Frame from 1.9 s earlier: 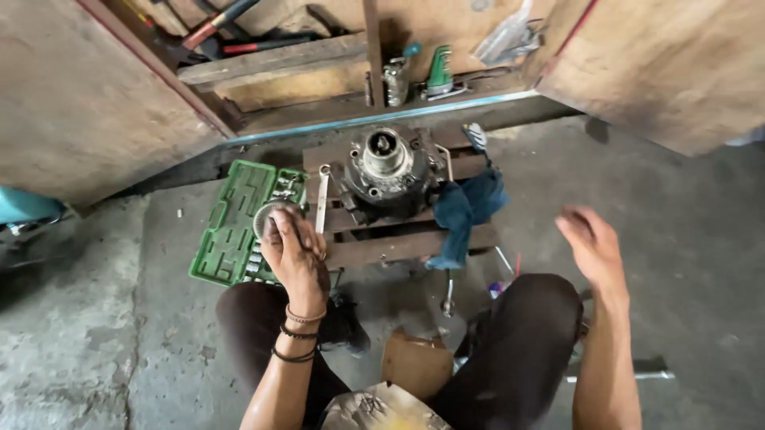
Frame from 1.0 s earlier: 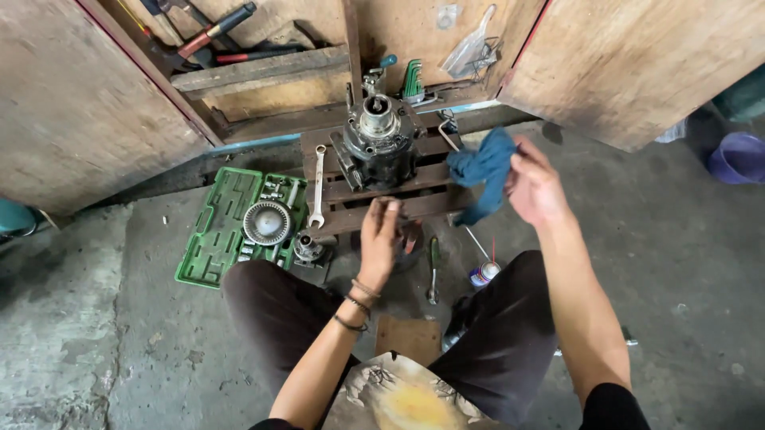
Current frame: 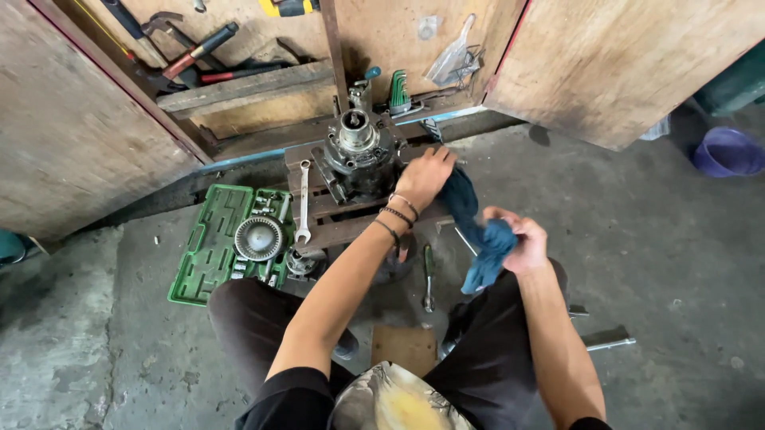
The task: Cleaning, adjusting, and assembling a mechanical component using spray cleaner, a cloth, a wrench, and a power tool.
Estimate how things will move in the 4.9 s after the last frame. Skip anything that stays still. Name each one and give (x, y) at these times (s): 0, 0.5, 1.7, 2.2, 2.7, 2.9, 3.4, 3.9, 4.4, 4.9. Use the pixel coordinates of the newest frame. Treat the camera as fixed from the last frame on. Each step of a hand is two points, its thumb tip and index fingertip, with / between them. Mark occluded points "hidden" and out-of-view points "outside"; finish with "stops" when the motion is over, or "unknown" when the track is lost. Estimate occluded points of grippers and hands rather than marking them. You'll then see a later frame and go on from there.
blue cloth rag: (482, 235) (589, 189) hidden (594, 258) (485, 210) (470, 223) (436, 244) (383, 255) (410, 239) (435, 236)
long L-shaped hex key: (435, 160) (433, 163) (427, 161) (417, 169) stops
left hand: (442, 175)/(448, 162) (440, 174)/(443, 171) (434, 191)/(441, 177) (526, 279)/(537, 264) (475, 221)/(488, 245) (460, 207)/(473, 232) (440, 240)/(407, 212) (340, 218)/(369, 222) (396, 219)/(417, 234) (437, 283)/(449, 257)
right hand: (518, 230)/(495, 220) (673, 190)/(642, 182) unknown

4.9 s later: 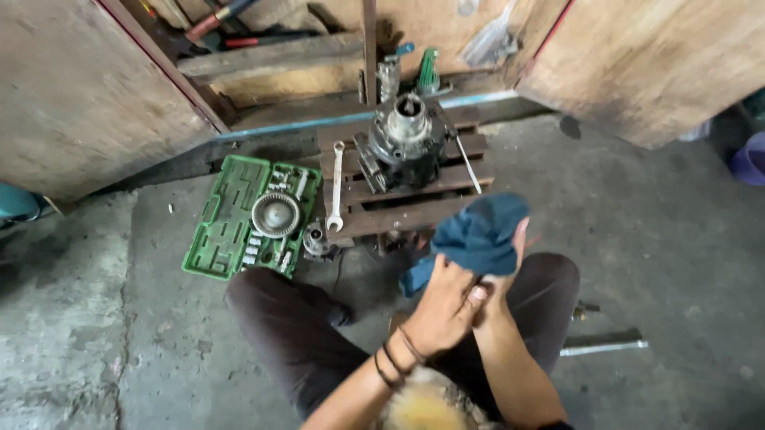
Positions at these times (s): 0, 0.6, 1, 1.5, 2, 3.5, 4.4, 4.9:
blue cloth rag: (478, 236) (468, 271) (450, 259) (425, 266) (392, 275) (393, 273) (439, 274) (403, 290)
silver combination wrench: (336, 186) (336, 186) (336, 186) (336, 186) (335, 174) (399, 236) (332, 176) (336, 176)
left hand: (479, 289)/(490, 260) (411, 237)/(438, 256) (447, 295)/(438, 264) (384, 245)/(404, 254) (337, 197)/(325, 191) (381, 309)/(382, 292) (333, 193)/(328, 194) (341, 196)/(330, 182)
right hand: (486, 221)/(490, 209) (505, 235)/(490, 240) (492, 237)/(483, 229) (424, 281)/(437, 259) (417, 260)/(417, 254) (399, 247)/(396, 247) (451, 237)/(452, 246) (404, 276)/(407, 272)

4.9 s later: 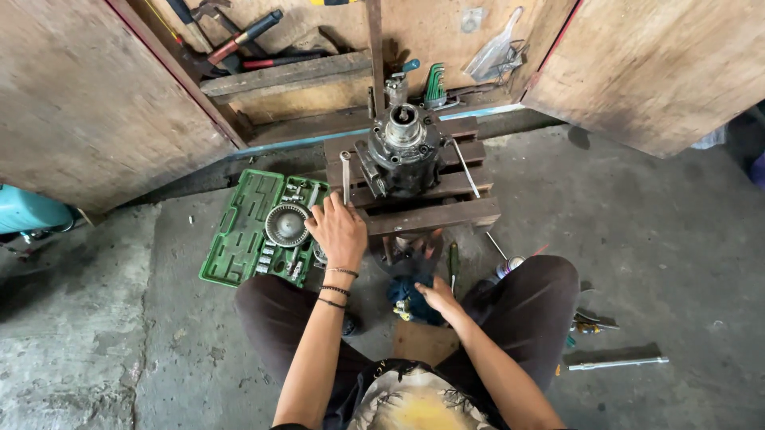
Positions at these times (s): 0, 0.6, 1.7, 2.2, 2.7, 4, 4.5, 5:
long L-shaped hex key: (466, 168) (466, 168) (508, 139) (474, 150) (467, 159) (472, 140) (462, 157) (456, 165)
dark metal compressor housing: (400, 152) (400, 152) (415, 154) stops
left hand: (350, 206)/(339, 192) (356, 197)/(338, 181) (425, 132)/(416, 109) (413, 127)/(415, 111) (412, 124)/(413, 108) (428, 125)/(433, 113) (445, 141)/(437, 115) (448, 139)/(434, 119)
right hand: (414, 285)/(418, 282) (481, 189)/(496, 179) (519, 167)/(512, 158) (518, 175)/(497, 161) (510, 184)/(489, 166) (498, 174)/(505, 189) (482, 179)/(498, 196) (473, 188)/(489, 201)

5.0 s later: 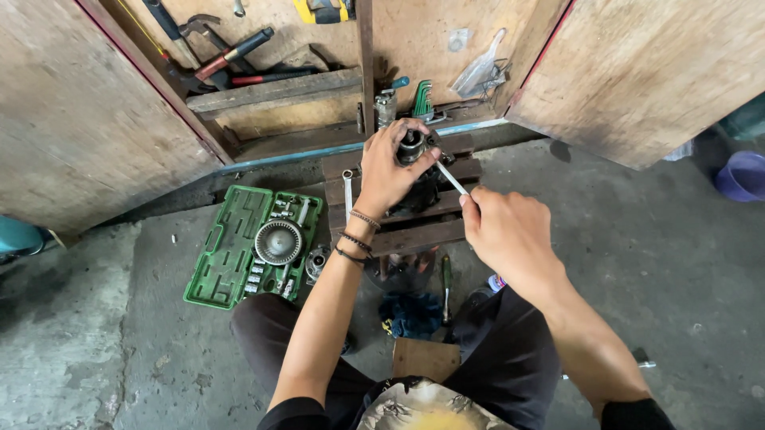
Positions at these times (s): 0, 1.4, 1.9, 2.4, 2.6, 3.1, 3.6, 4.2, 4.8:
long L-shaped hex key: (453, 180) (462, 173) (446, 161) (443, 165) (443, 168) (436, 163) (440, 154) (453, 159) (460, 171)
dark metal compressor housing: (411, 170) (411, 173) (412, 168) (408, 172) (408, 177) (398, 177) (402, 172) (396, 171) (395, 184)
left hand: (442, 154)/(427, 135) (440, 158)/(427, 138) (411, 154)/(413, 113) (425, 148)/(415, 132) (424, 153)/(422, 138) (402, 201)/(354, 150) (398, 181)/(373, 154) (407, 142)/(388, 133) (416, 148)/(393, 156)
right hand: (466, 201)/(481, 213) (490, 183)/(501, 203) (452, 172)/(467, 174) (448, 171)/(472, 175) (449, 171)/(473, 177) (446, 168)/(469, 178) (453, 164)/(479, 181) (464, 171)/(458, 193) (467, 177)/(466, 194)

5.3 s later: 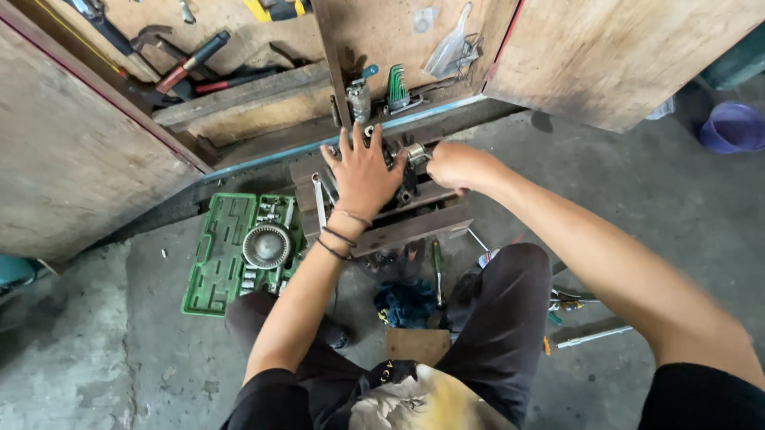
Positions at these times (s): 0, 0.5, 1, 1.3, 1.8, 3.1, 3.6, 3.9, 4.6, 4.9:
silver combination wrench: (322, 210) (322, 210) (322, 210) (322, 210) (322, 210) (322, 210) (322, 210) (322, 210) (318, 192) (312, 191)
left hand: (406, 153)/(379, 133) (390, 165)/(373, 144) (387, 167)/(373, 141) (390, 153)/(366, 123) (370, 136)/(359, 135) (374, 131)/(355, 141) (395, 149)/(382, 130) (315, 124)/(321, 118) (326, 223)/(312, 208) (317, 219)/(310, 207)
right hand: (432, 165)/(446, 180) (416, 161)/(425, 159) (417, 193)/(430, 188) (424, 181)/(432, 187) (423, 185)/(448, 182) (403, 137)/(447, 163) (491, 128)/(489, 122) (495, 213)/(492, 217) (479, 244)/(480, 245) (473, 249)/(475, 247)

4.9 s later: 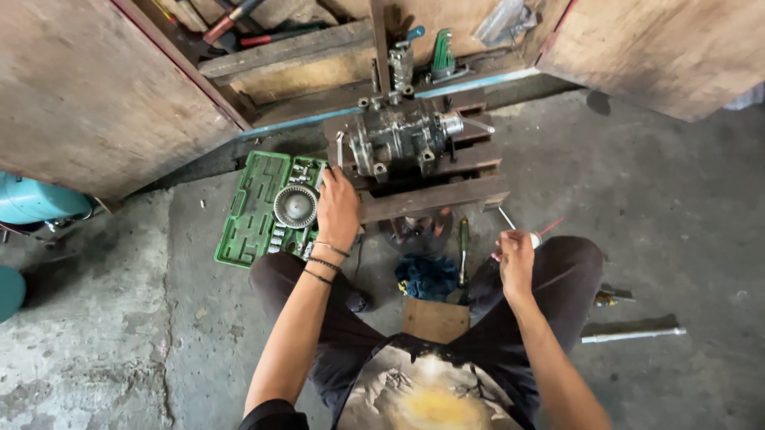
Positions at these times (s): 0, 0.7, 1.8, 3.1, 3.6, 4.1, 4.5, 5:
blue cloth rag: (427, 276) (427, 276) (413, 259) (376, 131) (416, 114) (409, 131) (338, 166) (456, 198)
silver combination wrench: (339, 158) (341, 196) (341, 196) (341, 196) (341, 196) (341, 196) (341, 196) hidden
left hand: (343, 187)/(336, 174) (358, 271)/(362, 297) (401, 256)/(394, 248) (356, 106)/(335, 83) (421, 110)/(413, 90) (392, 112)/(382, 129) (258, 118)/(286, 123) (342, 156)/(333, 153)
right hand: (506, 233)/(508, 232) (438, 279)/(439, 278) (433, 282)/(433, 281) (401, 207)/(406, 188) (408, 158)/(419, 141) (408, 173)/(416, 154) (424, 248)/(421, 226) (550, 174)/(528, 174)

